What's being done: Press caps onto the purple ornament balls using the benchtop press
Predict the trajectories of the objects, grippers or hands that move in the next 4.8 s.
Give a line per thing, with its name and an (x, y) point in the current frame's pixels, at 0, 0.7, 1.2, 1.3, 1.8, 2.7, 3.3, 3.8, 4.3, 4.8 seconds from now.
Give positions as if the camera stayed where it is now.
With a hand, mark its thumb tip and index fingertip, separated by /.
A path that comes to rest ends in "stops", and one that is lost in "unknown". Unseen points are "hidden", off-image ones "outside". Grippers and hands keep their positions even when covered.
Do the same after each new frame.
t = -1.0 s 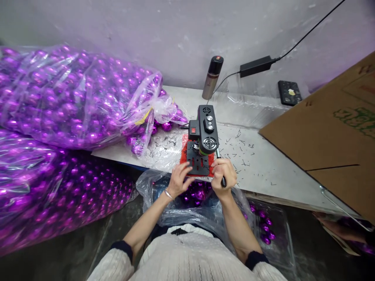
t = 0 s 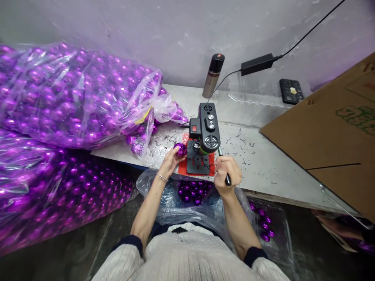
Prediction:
black press lever handle: (227, 179) (230, 177) (226, 180) (223, 181) (220, 181) (229, 178) (224, 180) (224, 179) (233, 174) (232, 175)
shiny purple ornament ball: (180, 149) (199, 156) (199, 157) (200, 157) (199, 155) (200, 173) hidden hidden hidden hidden
shiny purple ornament ball: hidden hidden hidden hidden hidden hidden hidden (161, 132) (188, 155) (196, 157)
left hand: (180, 147)/(180, 147) (201, 164)/(198, 151) (203, 164)/(198, 150) (203, 164)/(198, 151) (203, 164)/(198, 152) (199, 180)/(199, 166) (160, 133)/(153, 121) (166, 133)/(159, 125) (189, 154)/(186, 149) (199, 162)/(195, 150)
right hand: (220, 164)/(214, 172) (222, 161)/(215, 169) (218, 166)/(213, 172) (217, 169)/(211, 173) (216, 173)/(210, 174) (222, 162)/(216, 171) (219, 165)/(213, 174) (218, 166)/(213, 173) (225, 156)/(219, 167) (224, 160)/(216, 169)

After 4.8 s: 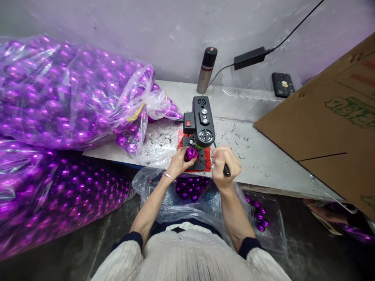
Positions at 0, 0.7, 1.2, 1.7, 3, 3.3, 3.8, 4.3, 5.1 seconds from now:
black press lever handle: (226, 169) (225, 172) (221, 175) (215, 176) (220, 174) (219, 175) (222, 174) (224, 171) (216, 175)
shiny purple ornament ball: hidden hidden hidden hidden hidden hidden (171, 135) (190, 151) (195, 154)
left hand: (194, 159)/(191, 147) (199, 159)/(194, 146) (198, 160)/(194, 147) (198, 160)/(194, 148) (177, 148)/(173, 137) (180, 123)/(178, 115) (169, 132)/(171, 133) (193, 157)/(187, 146) (198, 160)/(193, 147)
right hand: (218, 154)/(211, 164) (216, 156)/(210, 165) (212, 162)/(207, 168) (211, 167)/(205, 169) (214, 160)/(209, 170) (214, 161)/(208, 169) (215, 158)/(209, 167) (217, 156)/(210, 165) (211, 164)/(206, 169)

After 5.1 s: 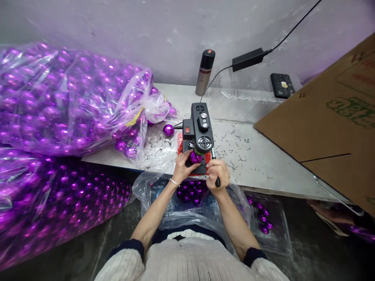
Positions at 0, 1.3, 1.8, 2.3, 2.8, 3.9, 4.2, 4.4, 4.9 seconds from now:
black press lever handle: (217, 180) (215, 179) (222, 178) (215, 180) (215, 180) (223, 179) (223, 178) (222, 178) (226, 177)
shiny purple ornament ball: (168, 130) (168, 130) (168, 130) (168, 130) (168, 130) (168, 130) (168, 129) (168, 132) (186, 154)
left hand: (199, 164)/(193, 150) (198, 163)/(193, 150) (199, 163)/(193, 150) (199, 164)/(193, 150) (198, 163)/(193, 150) (195, 184)/(187, 164) (170, 134)/(172, 123) (174, 135)/(169, 126) (190, 155)/(183, 147)
right hand: (212, 169)/(207, 174) (212, 172)/(205, 174) (216, 164)/(209, 173) (212, 170)/(206, 174) (212, 171)/(205, 173) (216, 163)/(211, 173) (216, 164)/(210, 174) (216, 163)/(210, 174) (217, 160)/(212, 170)

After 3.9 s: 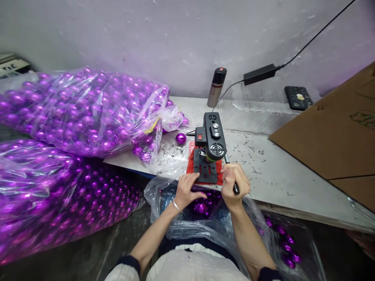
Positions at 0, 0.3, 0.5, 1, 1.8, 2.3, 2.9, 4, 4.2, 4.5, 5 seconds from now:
black press lever handle: (236, 187) (235, 187) (234, 187) (238, 185) (237, 187) (237, 187) (234, 189) (241, 182) (241, 182) (240, 184) (231, 189)
shiny purple ornament ball: (180, 139) (180, 136) (181, 139) (197, 161) (206, 165) (207, 165) (206, 165) (201, 162) (203, 163) (207, 167) (206, 166)
left hand: (205, 192)/(198, 172) (182, 142)/(184, 131) (186, 143)/(182, 134) (201, 163)/(195, 154) (210, 172)/(204, 158) (210, 173)/(205, 158) (210, 172)/(204, 157) (203, 168)/(198, 156) (206, 169)/(201, 156) (210, 173)/(205, 158) (210, 173)/(205, 158)

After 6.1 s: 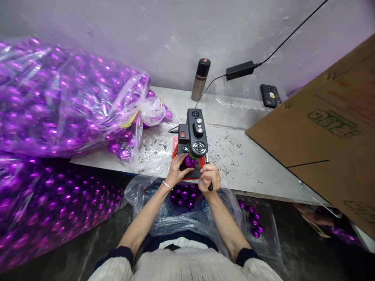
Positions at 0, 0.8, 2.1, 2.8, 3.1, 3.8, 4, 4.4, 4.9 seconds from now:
black press lever handle: (210, 184) (218, 183) (215, 183) (218, 181) (218, 183) (212, 185) stops
shiny purple ornament ball: (190, 162) (191, 197) hidden hidden hidden hidden hidden hidden hidden
shiny purple ornament ball: hidden hidden (163, 147) (185, 157) (189, 160) stops
left hand: (193, 168)/(188, 154) (195, 212)/(191, 187) (161, 143)/(163, 143) (190, 164)/(183, 152) (192, 166)/(187, 152) stops
right hand: (206, 175)/(199, 178) (210, 167)/(205, 178) (208, 168)/(203, 179) (210, 166)/(203, 173) (209, 167)/(203, 175) (206, 173)/(201, 178) stops

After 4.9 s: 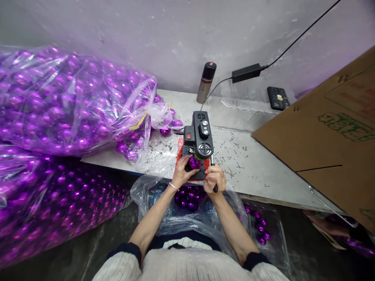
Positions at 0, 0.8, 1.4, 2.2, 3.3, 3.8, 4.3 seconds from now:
black press lever handle: (215, 186) (218, 187) (215, 186) (226, 184) (220, 185) (220, 186) (224, 184)
shiny purple ornament ball: (165, 131) (165, 131) (165, 131) (165, 131) (168, 133) (175, 149) hidden
left hand: (199, 170)/(193, 156) (199, 169)/(193, 156) (199, 169)/(193, 156) (199, 169)/(193, 155) (171, 130)/(168, 132) (178, 150)/(174, 144) unknown
right hand: (211, 177)/(205, 180) (214, 174)/(207, 180) (212, 178)/(205, 181) (217, 168)/(211, 179) (214, 171)/(210, 181) (214, 171)/(209, 180) (216, 169)/(210, 177)

